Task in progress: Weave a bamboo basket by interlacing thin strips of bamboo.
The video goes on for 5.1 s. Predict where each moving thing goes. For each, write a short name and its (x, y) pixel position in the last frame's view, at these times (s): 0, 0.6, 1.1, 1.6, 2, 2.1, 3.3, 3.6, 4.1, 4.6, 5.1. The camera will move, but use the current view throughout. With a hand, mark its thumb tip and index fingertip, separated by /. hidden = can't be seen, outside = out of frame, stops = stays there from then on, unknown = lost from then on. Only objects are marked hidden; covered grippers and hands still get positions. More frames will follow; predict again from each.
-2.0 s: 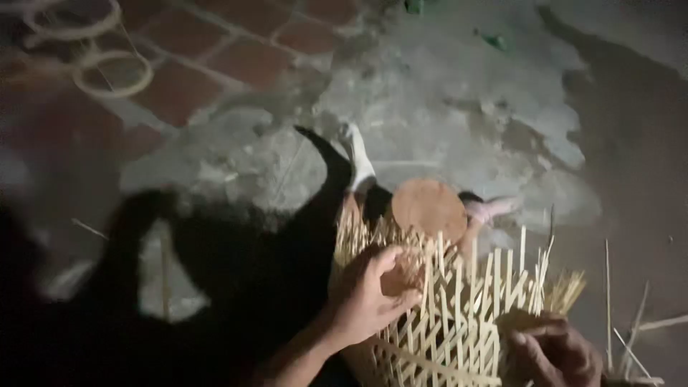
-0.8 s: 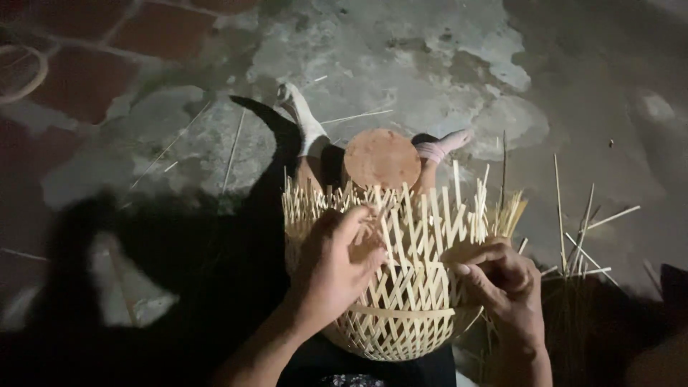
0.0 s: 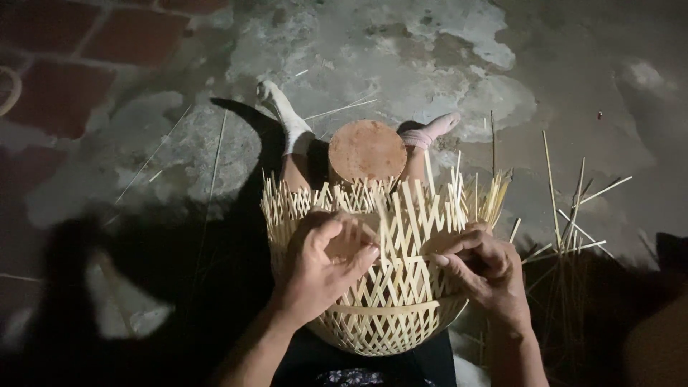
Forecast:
partly woven bamboo basket: (378, 267) (356, 259) hidden hidden hidden hidden (366, 275) (369, 275) (369, 279) (366, 283) (362, 281)
long thin bamboo weaving strip: hidden hidden hidden hidden hidden hidden (521, 258) (566, 330) (559, 326) (561, 332) (569, 326)
left hand: (373, 253)/(372, 241) (350, 246)/(341, 229) unknown
right hand: (442, 259)/(446, 259) (421, 247)/(422, 244) unknown

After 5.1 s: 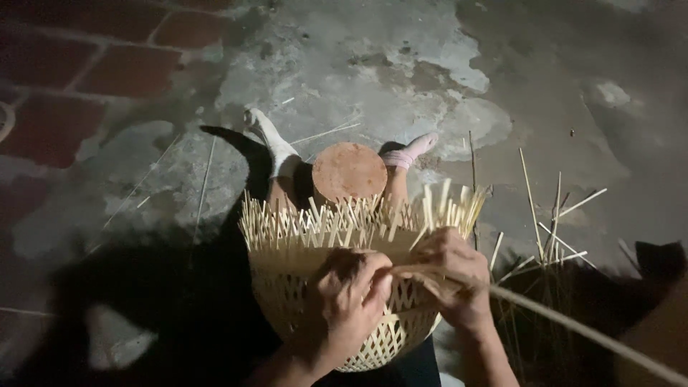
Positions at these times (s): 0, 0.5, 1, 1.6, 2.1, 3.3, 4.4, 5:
partly woven bamboo basket: (353, 279) (353, 278) (357, 280) (350, 276) (354, 274) (371, 272) (355, 276) (357, 279)
long thin bamboo weaving strip: (537, 310) (566, 284) (514, 247) hidden hidden (546, 276) (511, 206) hidden
left hand: (386, 273)/(384, 271) (383, 276)/(382, 268) (387, 270)/(378, 271) (386, 263)/(373, 259) (394, 260)/(378, 242) (417, 280)/(410, 266) (408, 277)/(402, 266) (416, 274)/(405, 272)
right hand: (416, 275)/(413, 270) (454, 250)/(466, 238) (433, 269)/(440, 257) (425, 271)/(425, 269) (423, 271)/(428, 270) (441, 259)/(444, 254) (433, 285)/(439, 277) (441, 268)/(442, 266)

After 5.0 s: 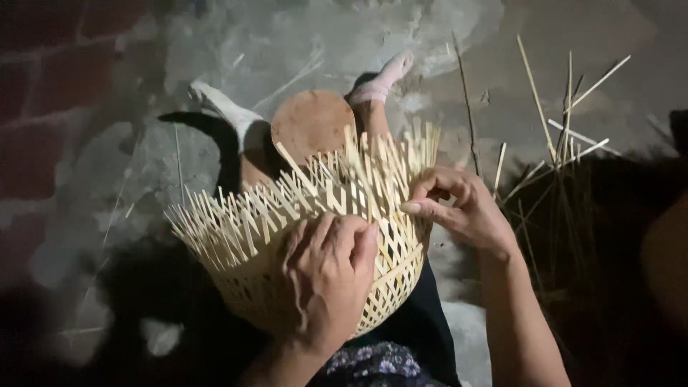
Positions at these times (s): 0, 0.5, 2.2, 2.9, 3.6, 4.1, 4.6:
partly woven bamboo basket: (314, 247) (305, 244) (319, 244) (297, 291) (319, 245) (330, 232) (316, 248)
left hand: (375, 229)/(360, 230) (375, 216)/(367, 214) (204, 249)/(208, 236) (215, 267)/(201, 249) (266, 242)/(266, 221) unknown
right hand: (413, 210)/(418, 205) (405, 206)/(416, 206) (391, 222)/(400, 214) (386, 231)/(397, 239) (391, 234)/(408, 239) (370, 249)/(388, 242) (372, 242)/(393, 242)

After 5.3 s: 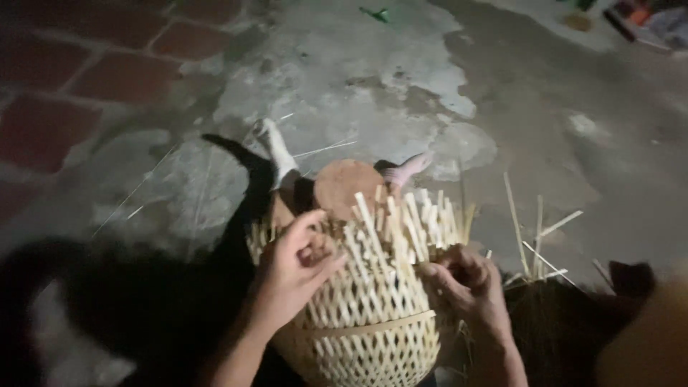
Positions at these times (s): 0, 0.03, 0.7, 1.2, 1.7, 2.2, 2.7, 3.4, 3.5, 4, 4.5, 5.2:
partly woven bamboo basket: (360, 296) (360, 296) (403, 244) (416, 221) (390, 264) (365, 289) (364, 289) (365, 281) (364, 282) (355, 283) (345, 277) (352, 287)
long thin bamboo weaving strip: hidden hidden hidden hidden hidden hidden hidden hidden hidden (476, 230) (526, 211) (533, 253)
right hand: (432, 265)/(436, 273) (433, 265)/(437, 273) (423, 267)/(429, 266) (417, 260)/(424, 266) (422, 264)/(431, 264) (431, 260)/(437, 264) (424, 263)/(438, 272) (420, 262)/(436, 269) (431, 258)/(430, 262) (448, 256)/(454, 234) (453, 260)/(455, 236) (410, 263)/(414, 236)

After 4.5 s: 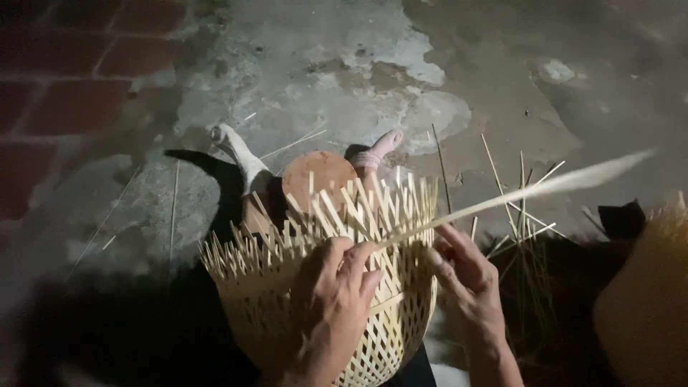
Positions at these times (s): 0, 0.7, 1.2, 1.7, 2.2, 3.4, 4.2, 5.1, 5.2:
partly woven bamboo basket: (328, 290) (335, 301) (336, 302) (341, 310) (345, 307) (344, 289) (350, 301) stops
long thin bamboo weaving strip: (511, 197) (522, 243) (458, 240) hidden hidden hidden hidden hidden hidden
left hand: (379, 257)/(371, 248) (390, 257)/(379, 263) (376, 274)/(373, 264) (338, 286)/(336, 281) (256, 325)/(273, 308) (324, 369)/(331, 320) (313, 270)/(304, 254) (332, 273)/(327, 275) (334, 272)/(324, 280)
right hand: (440, 256)/(439, 230) (394, 266)/(396, 236) (416, 257)/(427, 239) (426, 265)/(435, 265) (422, 266)/(439, 268) (413, 260)/(427, 262) (415, 264)/(426, 264) (419, 267)/(428, 270) (416, 273)/(428, 273)

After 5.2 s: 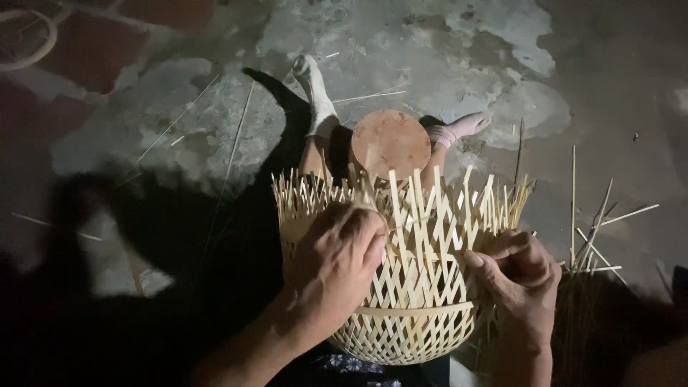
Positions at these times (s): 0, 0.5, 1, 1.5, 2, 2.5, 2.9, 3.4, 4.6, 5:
long thin bamboo weaving strip: hidden hidden hidden hidden hidden hidden hidden (564, 234) (601, 294) (596, 299)
left hand: (384, 228)/(373, 233) (383, 239)/(372, 230) (381, 240)/(374, 233) (393, 229)/(388, 189) (412, 226)/(401, 192) (421, 233)/(406, 188) (435, 249)/(429, 235) (425, 240)/(433, 221) (434, 259)/(429, 249) (434, 256)/(425, 252)
right hand: (473, 254)/(487, 258) (474, 253)/(481, 257) (470, 250)/(480, 254) (469, 249)/(481, 258) (467, 252)/(480, 252) (465, 247)/(481, 254) (470, 252)/(481, 257) (524, 267)/(531, 268) (452, 248)/(468, 193) (450, 250)/(458, 246)

